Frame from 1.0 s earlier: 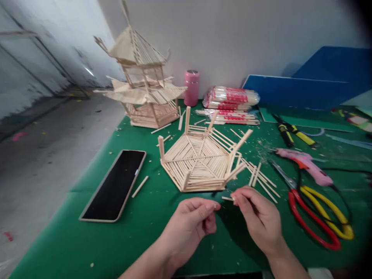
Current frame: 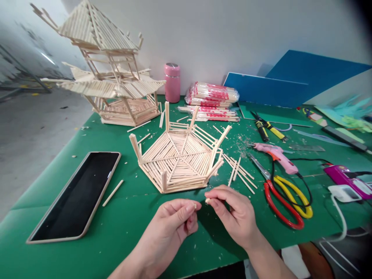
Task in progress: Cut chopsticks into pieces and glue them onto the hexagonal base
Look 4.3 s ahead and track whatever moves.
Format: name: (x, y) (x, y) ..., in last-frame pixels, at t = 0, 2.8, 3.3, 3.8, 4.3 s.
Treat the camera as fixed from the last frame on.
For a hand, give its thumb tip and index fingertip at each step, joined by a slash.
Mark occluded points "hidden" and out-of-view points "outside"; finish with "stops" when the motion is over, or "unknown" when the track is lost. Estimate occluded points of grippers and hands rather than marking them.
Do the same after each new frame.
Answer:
tiny chopstick piece: hidden hidden hidden (195, 207) (193, 218)
tiny chopstick piece: hidden hidden (254, 130) (199, 207) (196, 219)
right hand: (213, 201)/(206, 198) (230, 125)/(230, 122) (248, 135)/(247, 134) (204, 216)/(197, 210) (203, 229)/(187, 214)

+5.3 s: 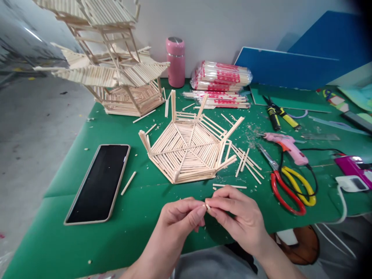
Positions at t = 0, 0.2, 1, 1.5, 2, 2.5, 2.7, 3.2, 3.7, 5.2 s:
tiny chopstick piece: (208, 207) (208, 206) (207, 207) (211, 206) (210, 206) (212, 201) (213, 199) (210, 205) (211, 207) (209, 204)
left hand: (208, 209)/(210, 221) (207, 209)/(210, 224) (205, 204)/(202, 234) (212, 208)/(213, 225) (211, 208)/(212, 218) (212, 206)/(213, 217) (210, 205)/(213, 215) (210, 209)/(213, 213) (211, 210)/(213, 217) (209, 202)/(210, 212)
right hand: (212, 210)/(204, 206) (212, 209)/(204, 203) (211, 210)/(199, 205) (213, 208)/(205, 210) (213, 209)/(202, 206) (216, 203)/(206, 200) (217, 202)/(208, 197) (215, 209)/(202, 204) (215, 210)/(202, 205) (211, 208)/(204, 204)

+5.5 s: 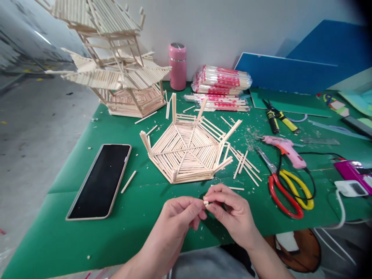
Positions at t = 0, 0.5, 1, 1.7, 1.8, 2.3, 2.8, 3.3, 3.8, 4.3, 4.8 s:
tiny chopstick piece: (205, 202) (205, 202) (205, 201) (202, 197) (199, 195) (201, 196) (200, 196) (201, 202) (204, 204) (216, 215) (212, 215)
tiny chopstick piece: (207, 203) (207, 203) (206, 202) (211, 199) (210, 198) (209, 201) (206, 200) (213, 195) (210, 202) stops
left hand: (204, 201)/(207, 217) (205, 202)/(207, 211) (206, 201)/(207, 213) (203, 197)/(205, 205) (201, 196)/(202, 202) (202, 196)/(205, 203) (200, 195)/(203, 202) (200, 201)/(202, 209) (204, 203)/(207, 213) (220, 218)/(219, 233) (218, 217)/(218, 228)
right hand: (209, 207)/(204, 202) (208, 207)/(204, 201) (209, 206)/(207, 207) (214, 202)/(214, 205) (213, 201)/(211, 203) (213, 204)/(212, 206) (213, 202)/(209, 202) (219, 199)/(216, 198) (226, 202)/(224, 191) (221, 218)/(217, 222) (218, 217)/(213, 221)

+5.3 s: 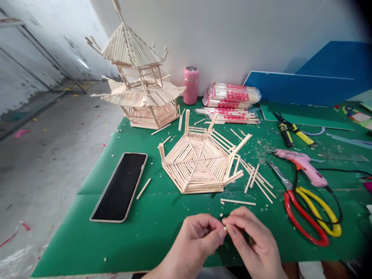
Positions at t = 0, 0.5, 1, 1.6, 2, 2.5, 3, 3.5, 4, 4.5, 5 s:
tiny chopstick piece: (224, 228) (212, 218) (210, 218) (214, 214) (214, 213) (215, 212) (220, 212) (219, 211) (218, 212) (220, 215) (223, 218)
tiny chopstick piece: (223, 203) (222, 202) (237, 199) (243, 194) (240, 195) (236, 205) (222, 212) (221, 212) (220, 213) (222, 216) (224, 219)
left hand: (231, 230)/(226, 239) (217, 217)/(213, 227) (218, 218)/(210, 226) (222, 211)/(214, 221) (220, 210)/(214, 221) (220, 210)/(216, 220) (223, 211)/(219, 221) (224, 212)/(220, 219) (221, 212)/(221, 220) (223, 217)/(225, 226) (226, 219)/(228, 230)
right hand: (231, 225)/(225, 226) (224, 206)/(222, 203) (240, 200)/(239, 199) (245, 196)/(241, 192) (242, 197)/(238, 192) (238, 203)/(234, 209) (225, 211)/(221, 216) (224, 211)/(223, 217) (225, 217)/(220, 215) (224, 219)/(222, 217) (225, 222)/(224, 221)

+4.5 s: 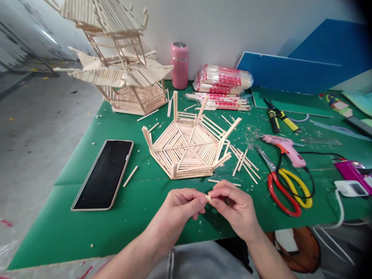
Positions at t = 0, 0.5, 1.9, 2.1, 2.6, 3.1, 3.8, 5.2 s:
tiny chopstick piece: (209, 198) (211, 201) (212, 197) (212, 195) (210, 196) (211, 196) (209, 195) (192, 195)
left hand: (210, 199)/(211, 207) (213, 201)/(214, 210) (212, 195)/(213, 206) (212, 197)/(214, 204) (210, 193)/(210, 200) (211, 195)/(211, 201) (208, 194)/(207, 199) (216, 242)/(220, 264)
right hand: (211, 201)/(209, 199) (211, 203)/(211, 203) (214, 199)/(212, 199) (214, 196)/(211, 197) (214, 199)/(210, 197) (215, 200)/(211, 198) (212, 198)/(208, 196) (219, 248)/(204, 244)

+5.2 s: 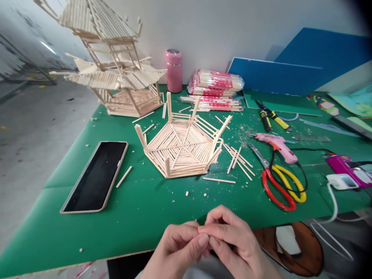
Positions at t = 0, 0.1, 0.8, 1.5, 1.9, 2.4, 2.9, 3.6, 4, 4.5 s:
red and yellow scissors: (277, 179) (277, 179) (277, 179) (277, 179) (277, 179) (277, 179) (273, 177) (246, 215) (234, 221) (229, 221)
tiny chopstick piece: hidden hidden (213, 229) (200, 212) (189, 212) (185, 212) (184, 212) (201, 199) (202, 200) (198, 202)
left hand: (209, 237)/(213, 259) (209, 232)/(215, 251) (215, 231)/(213, 243) (203, 212)/(201, 227) (193, 213)/(190, 227) (188, 213)/(185, 227) (186, 212)/(184, 225) (202, 201)/(203, 209) (200, 204)/(204, 208) (192, 207)/(199, 210)
right hand: (212, 243)/(196, 239) (211, 243)/(203, 228) (233, 219)/(226, 212) (284, 175)/(283, 176) (277, 180)/(277, 178) (289, 178)/(290, 177) (278, 189)/(281, 182) (250, 239)/(247, 198) (240, 247)/(239, 201) (241, 253)/(232, 207)

